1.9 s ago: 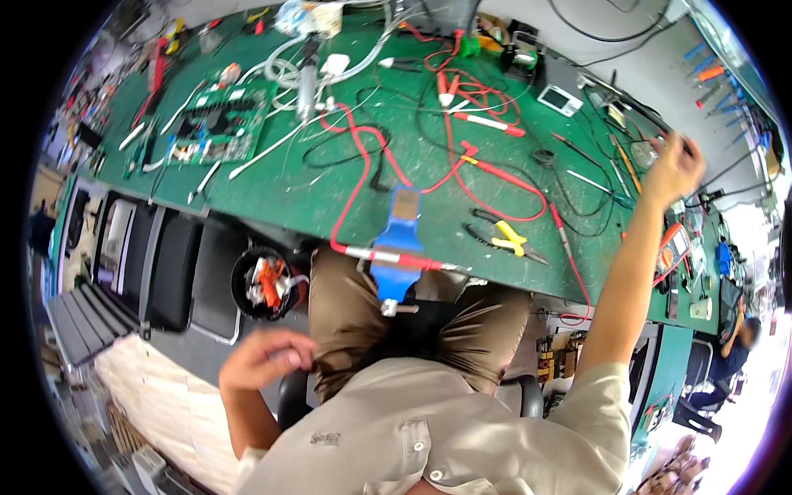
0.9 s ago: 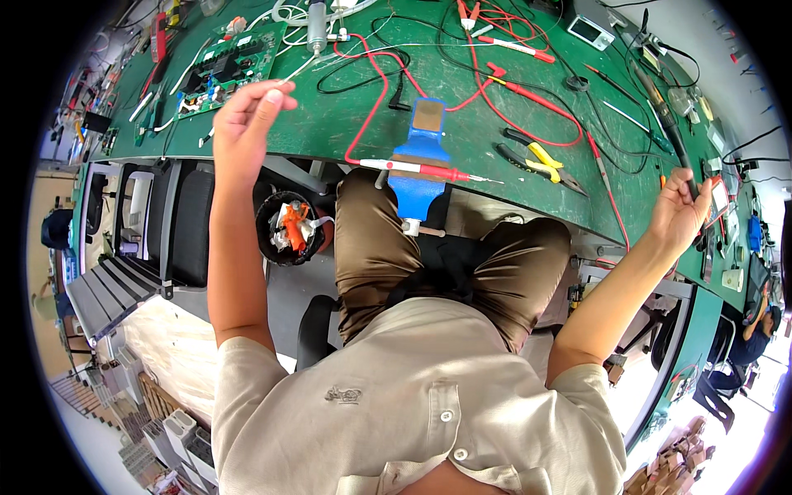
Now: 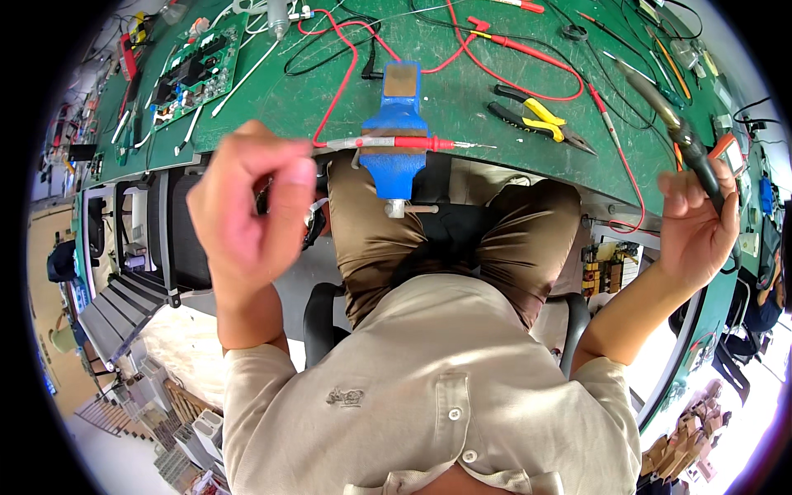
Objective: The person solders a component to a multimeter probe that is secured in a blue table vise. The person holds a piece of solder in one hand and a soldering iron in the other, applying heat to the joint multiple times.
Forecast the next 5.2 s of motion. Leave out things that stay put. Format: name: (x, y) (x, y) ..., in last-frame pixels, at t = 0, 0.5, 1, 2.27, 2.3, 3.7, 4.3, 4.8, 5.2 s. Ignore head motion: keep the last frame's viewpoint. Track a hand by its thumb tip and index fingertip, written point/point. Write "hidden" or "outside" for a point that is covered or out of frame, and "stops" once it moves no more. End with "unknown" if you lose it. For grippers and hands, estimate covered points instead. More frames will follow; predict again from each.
black-handled soldering iron: (682, 134) (650, 156) (574, 200) (545, 214) (545, 214) (528, 208) (527, 208) (527, 207) (522, 204)
thin silver solder wire: (332, 148) (404, 173) (435, 167) (436, 171) stops
left hand: (302, 154)/(298, 153) (366, 185)/(351, 175) (403, 195)/(380, 173) (410, 199)/(393, 181) (410, 199)/(394, 181) stops
right hand: (738, 202)/(714, 154) (689, 218)/(678, 162) (616, 233)/(633, 205) (559, 260)/(600, 229) (559, 260)/(599, 229) (543, 254)/(582, 230) (541, 255)/(580, 229) (540, 253)/(580, 229) (536, 245)/(571, 233)

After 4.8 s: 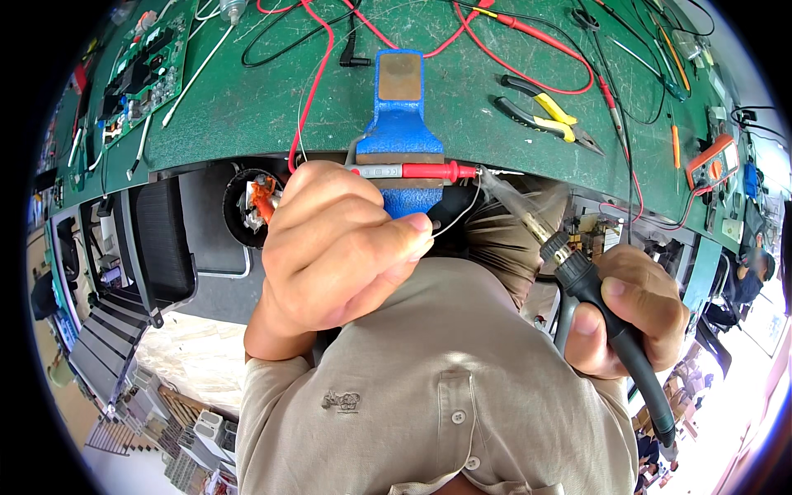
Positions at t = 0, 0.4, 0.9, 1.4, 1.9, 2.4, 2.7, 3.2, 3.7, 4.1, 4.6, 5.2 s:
black-handled soldering iron: (561, 254) (558, 255) (550, 264) (550, 266) (539, 272) (605, 270) (684, 221) (681, 195) (683, 194) (673, 224) (630, 244) (592, 248)
thin silver solder wire: (462, 214) (459, 217) (460, 219) (458, 217) (458, 219) (456, 219) (437, 215) (422, 206) (430, 202) (442, 209) (433, 194) (451, 201)
left hand: (417, 233)/(418, 222) (418, 235)/(414, 226) (418, 236)/(414, 225) (417, 236)/(412, 226) (417, 236)/(412, 226) (416, 233)/(408, 225) (390, 225)/(381, 214) (376, 214)/(365, 206) (393, 223)/(362, 207) (398, 229)/(376, 214) (399, 211)/(374, 186) (401, 208)/(392, 189)
right hand: (571, 306)/(615, 289) (571, 305)/(608, 296) (556, 315)/(589, 313) (553, 313)/(589, 312) (540, 317)/(567, 324) (599, 335)/(651, 324) (717, 278)/(714, 238) (707, 245)/(706, 209) (697, 250)/(705, 208) (699, 285)/(703, 225) (668, 314)/(679, 249) (628, 328)/(646, 255)

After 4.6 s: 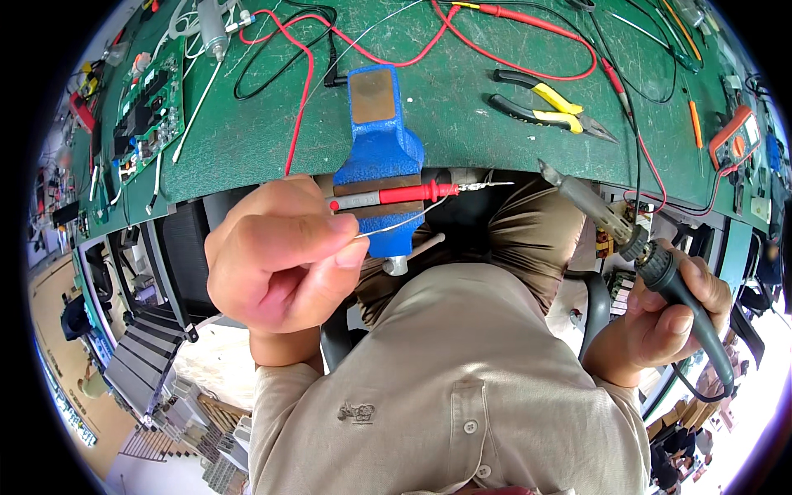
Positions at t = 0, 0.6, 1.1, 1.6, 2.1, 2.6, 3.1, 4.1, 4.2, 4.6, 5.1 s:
black-handled soldering iron: (642, 250) (595, 260) (577, 258) (567, 261) (567, 263) (568, 260) (567, 269) (557, 278) (555, 277) (555, 283) (632, 259)
thin silver solder wire: (406, 222) (429, 225) (430, 225) (432, 228) (433, 224) (434, 223) (417, 228) (420, 227) (419, 227) (420, 228) (428, 228)
left hand: (375, 242)/(342, 224) (380, 236)/(363, 221) (384, 238)/(366, 225) (380, 237)/(371, 225) (383, 236)/(380, 223) (386, 230)/(385, 223) (375, 230)/(360, 228) (379, 231)/(365, 226) (379, 231)/(365, 226) (377, 234)/(363, 230) (377, 233)/(372, 222)
right hand: (683, 332)/(698, 252) (633, 350)/(658, 265) (597, 333)/(640, 273) (591, 336)/(632, 274) (587, 338)/(631, 278) (589, 336)/(635, 278) (579, 340)/(626, 302) (564, 335)/(600, 324) (561, 332)/(597, 321) (560, 341)/(595, 332) (645, 363)/(693, 288)

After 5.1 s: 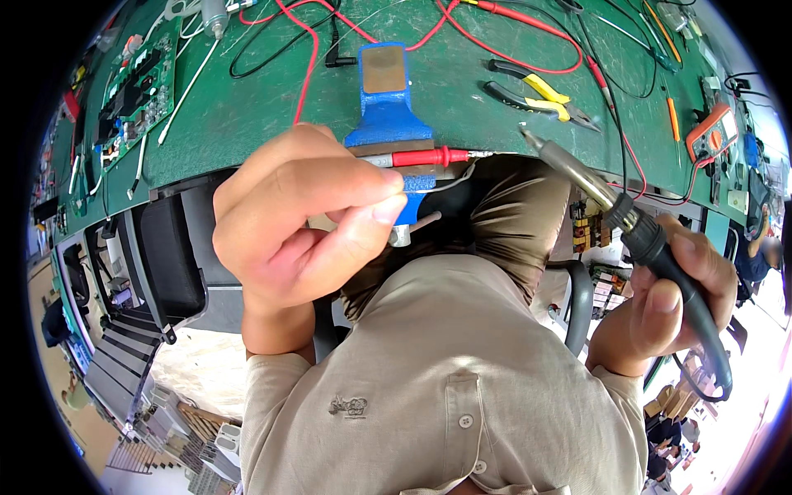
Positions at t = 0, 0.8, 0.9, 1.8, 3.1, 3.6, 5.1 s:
black-handled soldering iron: (629, 218) (580, 219) (577, 219) (569, 219) (596, 217) (586, 217) (568, 222)
left hand: (390, 195)/(391, 177) (392, 192)/(393, 175) (393, 192)/(394, 176) (393, 195)/(395, 179) (393, 195)/(395, 179) (395, 199)/(396, 185) (398, 196)/(407, 180)
right hand: (654, 309)/(685, 242) (622, 286)/(639, 230) (617, 288)/(639, 232) (607, 284)/(634, 233) (643, 292)/(654, 227) (638, 292)/(644, 227) (604, 295)/(630, 238)

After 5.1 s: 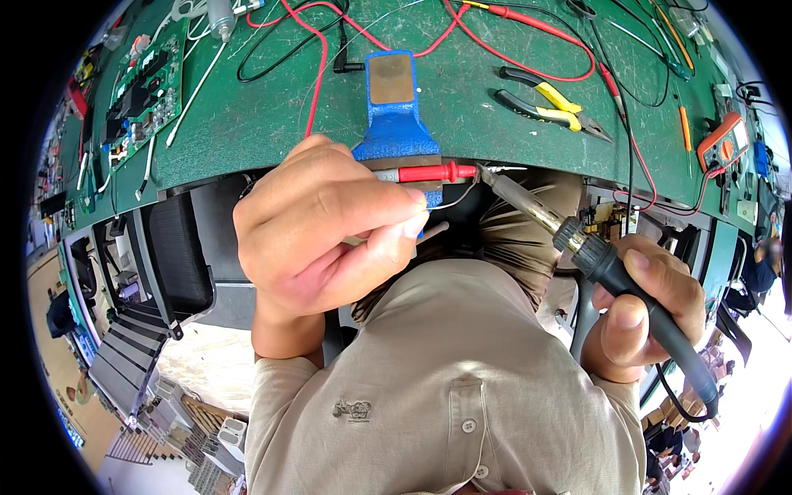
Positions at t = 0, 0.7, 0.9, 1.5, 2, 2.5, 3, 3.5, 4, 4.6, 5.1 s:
black-handled soldering iron: (577, 241) (575, 241) (577, 240) (576, 241) (580, 241) (575, 241) (588, 255) (587, 250) (575, 250) (569, 252) (567, 255)
right hand: (608, 317)/(639, 259) (606, 320)/(636, 263) (608, 318)/(639, 261) (608, 319)/(637, 261) (614, 319)/(641, 262) (607, 321)/(638, 266) (608, 330)/(649, 281) (603, 323)/(645, 280) (591, 318)/(635, 283) (586, 314)/(627, 290) (586, 315)/(623, 296)

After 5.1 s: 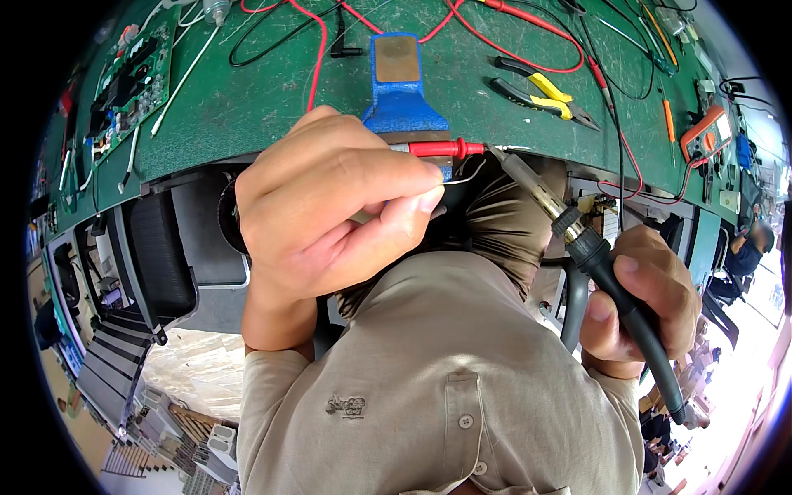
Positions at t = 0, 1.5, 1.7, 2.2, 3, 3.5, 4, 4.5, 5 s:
black-handled soldering iron: (573, 230) (586, 225) (602, 218) (622, 200) (628, 198) (647, 183) (653, 187) (658, 189) (662, 190)
thin silver solder wire: (468, 179) (468, 177) (468, 175) (469, 174) (461, 173) (439, 143) (405, 106) (239, 55) (239, 98)
left hand: (422, 189)/(422, 167) (424, 187)/(424, 165) (422, 186)/(422, 164) (409, 182)/(428, 173) (415, 184)/(409, 169) (391, 158)/(373, 141) (357, 134)/(338, 113) (206, 68)/(203, 59) (250, 145)/(241, 112)
right hand: (595, 287)/(629, 267) (607, 299)/(643, 262) (648, 282)/(655, 239) (684, 239)/(660, 205) (687, 233)/(662, 199) (691, 243)/(684, 204) (672, 253)/(681, 208) (677, 247)/(683, 210) (682, 249)/(687, 214)

